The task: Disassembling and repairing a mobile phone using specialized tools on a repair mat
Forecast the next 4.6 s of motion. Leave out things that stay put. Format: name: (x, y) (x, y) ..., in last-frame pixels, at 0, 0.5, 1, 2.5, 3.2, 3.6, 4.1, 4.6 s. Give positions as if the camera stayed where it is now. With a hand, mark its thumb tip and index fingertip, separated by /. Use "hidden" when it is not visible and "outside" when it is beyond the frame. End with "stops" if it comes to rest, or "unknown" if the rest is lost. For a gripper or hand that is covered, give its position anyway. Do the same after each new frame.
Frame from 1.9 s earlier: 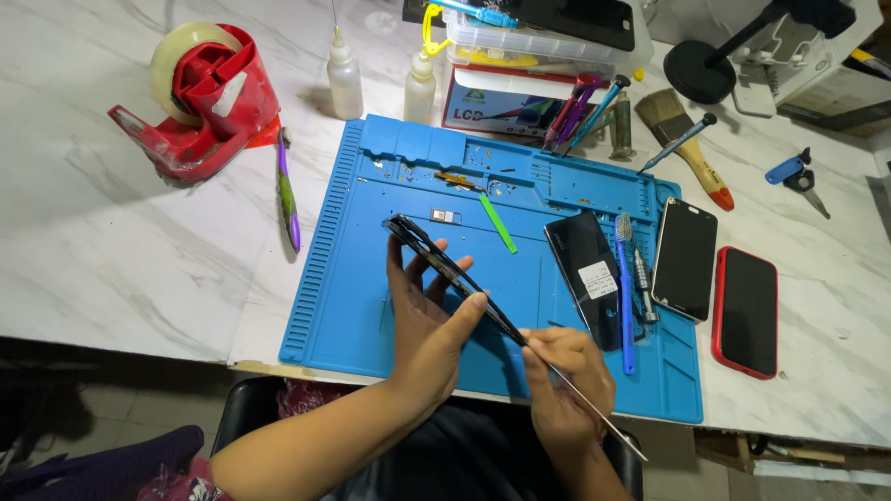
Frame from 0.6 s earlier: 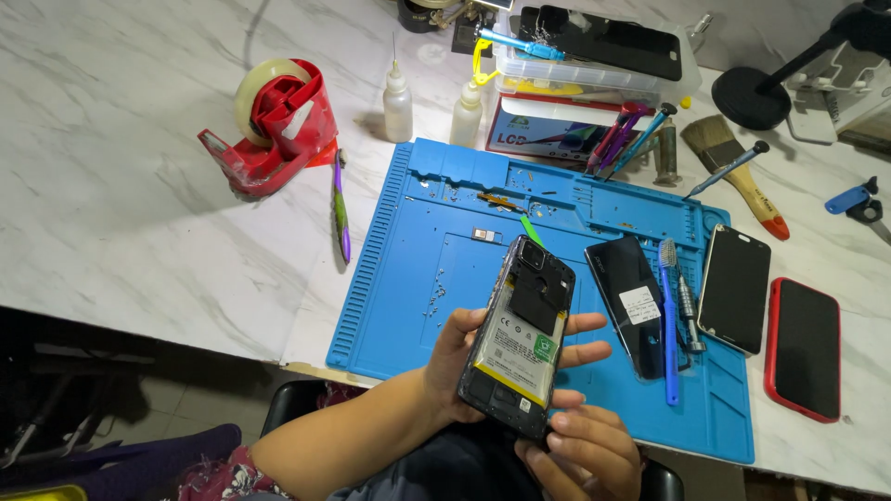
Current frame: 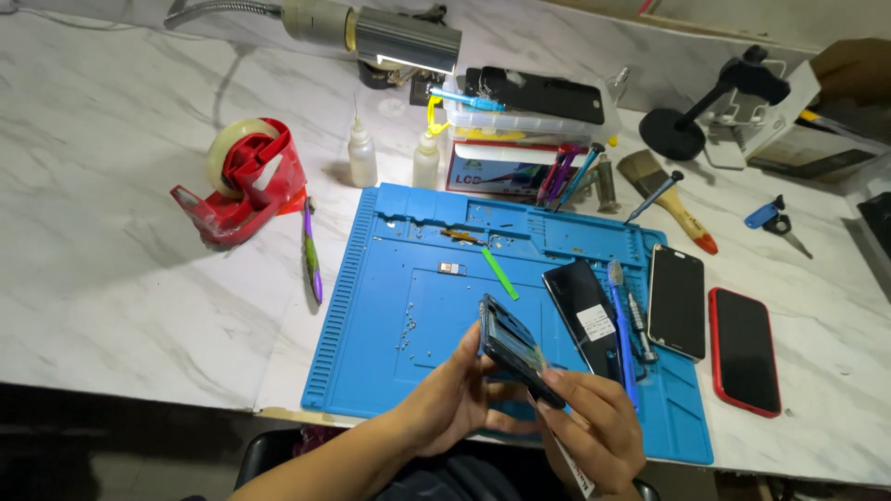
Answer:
opened phone body with exposed battery: (518, 351) (513, 382) (530, 384) (534, 380) (517, 375) (499, 356) (503, 356) (533, 359)
black plastic phone midframe: (521, 348) (518, 379) (538, 381) (540, 378) (525, 372) (506, 348) (508, 348) (541, 352)
flat metal pry tool with red and white label: (571, 466) (574, 464) (677, 467) (582, 484) (689, 418) (634, 443) (609, 444) (622, 466)
left hand: (476, 328)/(535, 344) (539, 391)/(479, 312) (544, 392)/(505, 317) (545, 389)/(519, 333) (539, 392)/(500, 316) (542, 390)/(483, 294) (540, 387)/(487, 296) (553, 390)/(523, 312)
right hand: (533, 407)/(541, 406) (529, 412)/(542, 412) (591, 432)/(599, 425) (578, 422)/(567, 430) (587, 394)/(607, 379) (579, 393)/(588, 384) (562, 402)/(575, 404) (588, 414)/(604, 422)

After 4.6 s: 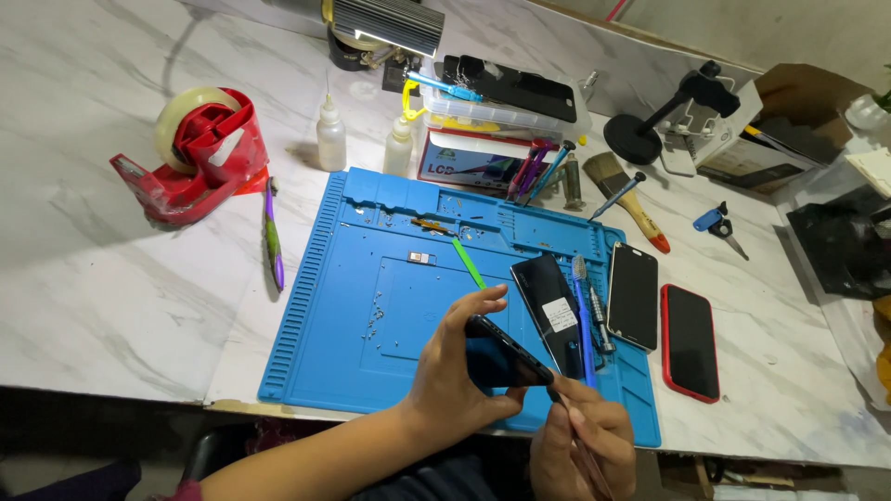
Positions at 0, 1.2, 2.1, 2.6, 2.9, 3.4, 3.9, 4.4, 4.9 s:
opened phone body with exposed battery: (504, 355) (496, 345) (496, 351) (480, 338) (465, 331) (457, 331) (433, 324) stops
black plastic phone midframe: (512, 348) (507, 332) (507, 337) (498, 328) (501, 329) (495, 331) (461, 326) stops
flat metal pry tool with red and white label: (588, 459) (623, 429) (598, 447) (539, 444) (532, 448) (535, 449) (558, 445) (558, 438) (544, 453)
left hand: (522, 386)/(497, 308) (525, 376)/(492, 310) (524, 383)/(483, 310) (511, 364)/(478, 304) (506, 358)/(464, 300) (508, 373)/(456, 285) (469, 338)/(422, 286) (469, 339)/(419, 284) (470, 338)/(413, 268)
right hand: (556, 409)/(572, 418) (560, 378)/(577, 377) (558, 391)/(571, 395) (518, 398)/(524, 400) (512, 391)/(514, 390) (500, 390)/(511, 392) (508, 398)/(516, 400) (503, 395)/(509, 391) (498, 395)/(505, 399)

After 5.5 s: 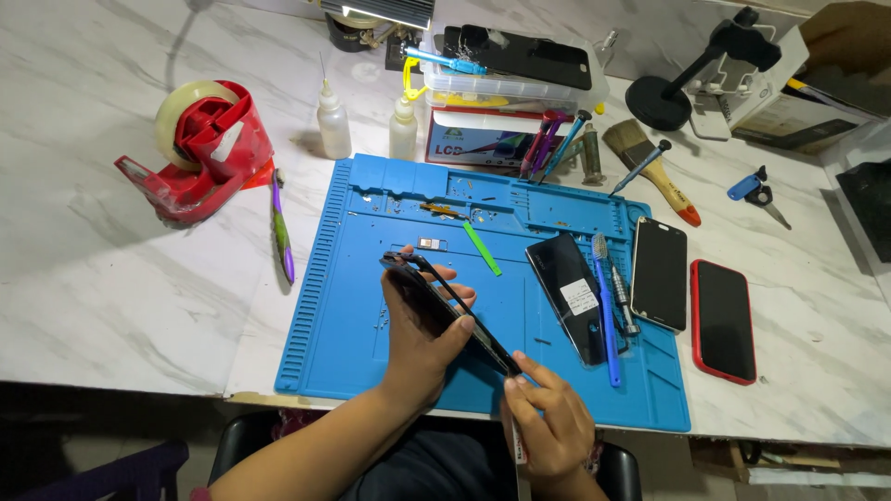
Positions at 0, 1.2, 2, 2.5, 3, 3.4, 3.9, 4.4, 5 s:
opened phone body with exposed battery: (439, 312) (396, 353) (318, 332) (328, 330) (321, 308) stops
black plastic phone midframe: (462, 308) (487, 289) (541, 278) (495, 307) (460, 318) (456, 309) (451, 300) (450, 306) (451, 311)
flat metal pry tool with red and white label: (519, 445) (615, 387) (661, 379) (631, 372) (582, 374) (570, 362) (555, 366) (547, 367) hidden
left hand: (470, 317)/(416, 257) (355, 321)/(379, 253) (304, 306)/(225, 257) (295, 307)/(228, 242) (318, 322)/(237, 258) (349, 323)/(292, 272) (394, 304)/(380, 264) (398, 304)/(381, 264) (399, 307)/(366, 259)
right hand: (506, 386)/(504, 389) (554, 340)/(558, 336) (605, 335)/(613, 336) (572, 344)/(578, 340) (535, 351)/(544, 347) (527, 338)/(533, 335) (524, 359)/(534, 351) (522, 379)/(528, 370) (526, 385)/(533, 374)

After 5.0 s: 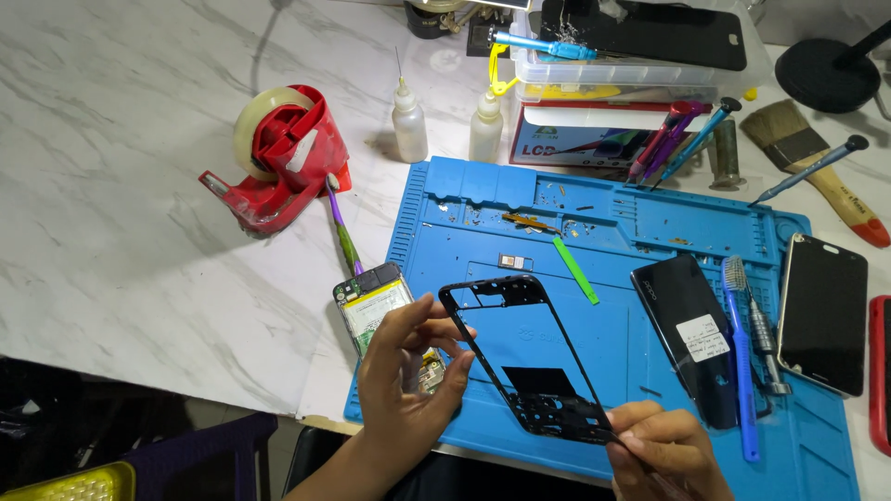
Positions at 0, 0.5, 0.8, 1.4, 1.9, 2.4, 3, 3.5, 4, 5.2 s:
black plastic phone midframe: (526, 358) (520, 365) (519, 366) (522, 368) (524, 382) (506, 328) (521, 331) (522, 331) stops
flat metal pry tool with red and white label: hidden hidden hidden hidden (787, 485) (714, 368) (694, 349) stops
tiny black phone side button: (650, 394) (650, 394) (650, 394) (650, 394) (650, 394) (650, 394) (628, 385) (557, 355) stops
left hand: (465, 353)/(428, 299) (494, 369)/(433, 293) (497, 368)/(433, 287) (478, 361)/(442, 283) (444, 358)/(445, 353) (440, 347)/(442, 291) (449, 348)/(456, 288) (449, 349)/(455, 294) (452, 343)/(460, 298) (455, 346)/(463, 300)
right hand: (616, 451)/(627, 444) (597, 460)/(613, 456) (582, 473)/(600, 461) (606, 462)/(621, 455) (687, 408)/(695, 402) (704, 401)/(830, 320) (639, 394)/(630, 387) (571, 359)/(559, 356) (568, 359)/(560, 362) (556, 364)/(552, 355)

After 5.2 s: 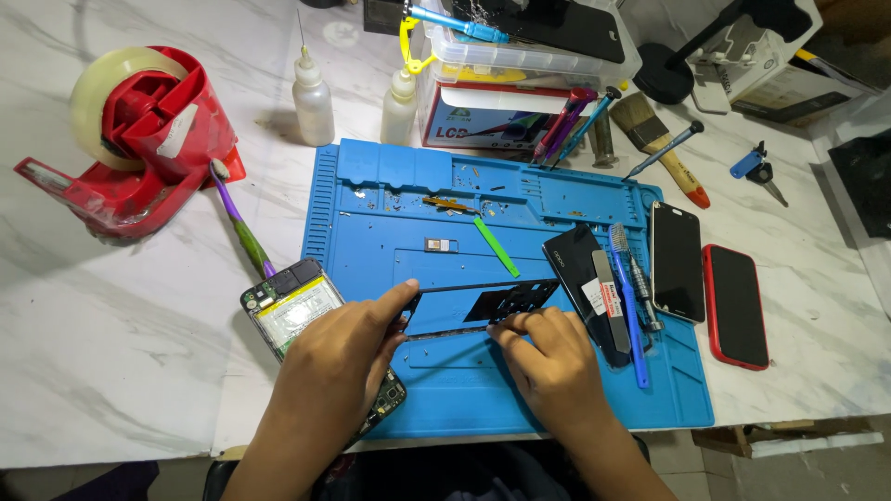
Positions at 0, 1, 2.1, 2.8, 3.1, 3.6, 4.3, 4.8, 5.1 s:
opened phone body with exposed battery: (302, 321) (302, 321) (302, 321) (302, 321) (302, 321) (302, 321) (324, 359) (330, 357) (380, 355)
black plastic phone midframe: (473, 309) (471, 310) (462, 301) (420, 310) (433, 341) (533, 378) (607, 324) (567, 242) (587, 231)
left hand: (402, 333)/(411, 285) (399, 333)/(407, 285) (396, 344)/(385, 274) (364, 332)/(354, 315) (398, 366)/(394, 365) outside/(524, 498) (315, 401)/(327, 292) (291, 356)/(349, 329) (321, 391)/(383, 308)
right hand: (498, 335)/(493, 327) (522, 332)/(514, 323) (534, 324)/(543, 303) (460, 370)/(457, 311) (511, 337)/(503, 293) (571, 369)/(580, 305) (655, 324)/(632, 250) (607, 238)/(585, 179) (627, 225)/(607, 170)

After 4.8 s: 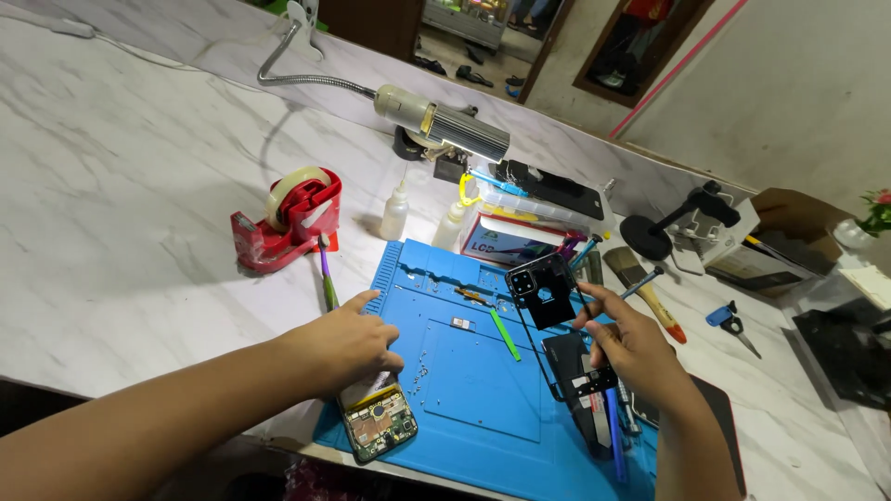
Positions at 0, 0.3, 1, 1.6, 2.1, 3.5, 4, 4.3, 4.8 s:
opened phone body with exposed battery: (369, 390) (407, 389) (494, 380) stops
black plastic phone midframe: (561, 327) (577, 325) (588, 318) (541, 333) (527, 332) (522, 338) (521, 340) (524, 350) (508, 367)
left hand: (341, 382)/(387, 372) (362, 406)/(420, 354) (482, 400)/(510, 349) (475, 329)/(498, 274) (460, 334)/(512, 284) (455, 310)/(514, 290) (454, 329)/(511, 290) (463, 360)/(506, 302) (437, 370)/(488, 308)
right hand: (589, 327)/(576, 285) (606, 324)/(593, 285) (619, 323)/(609, 285) (586, 342)/(562, 295) (568, 344)/(545, 304) (562, 344)/(538, 308) (552, 345)/(540, 311) (555, 340)/(550, 324) (536, 348)/(546, 353)

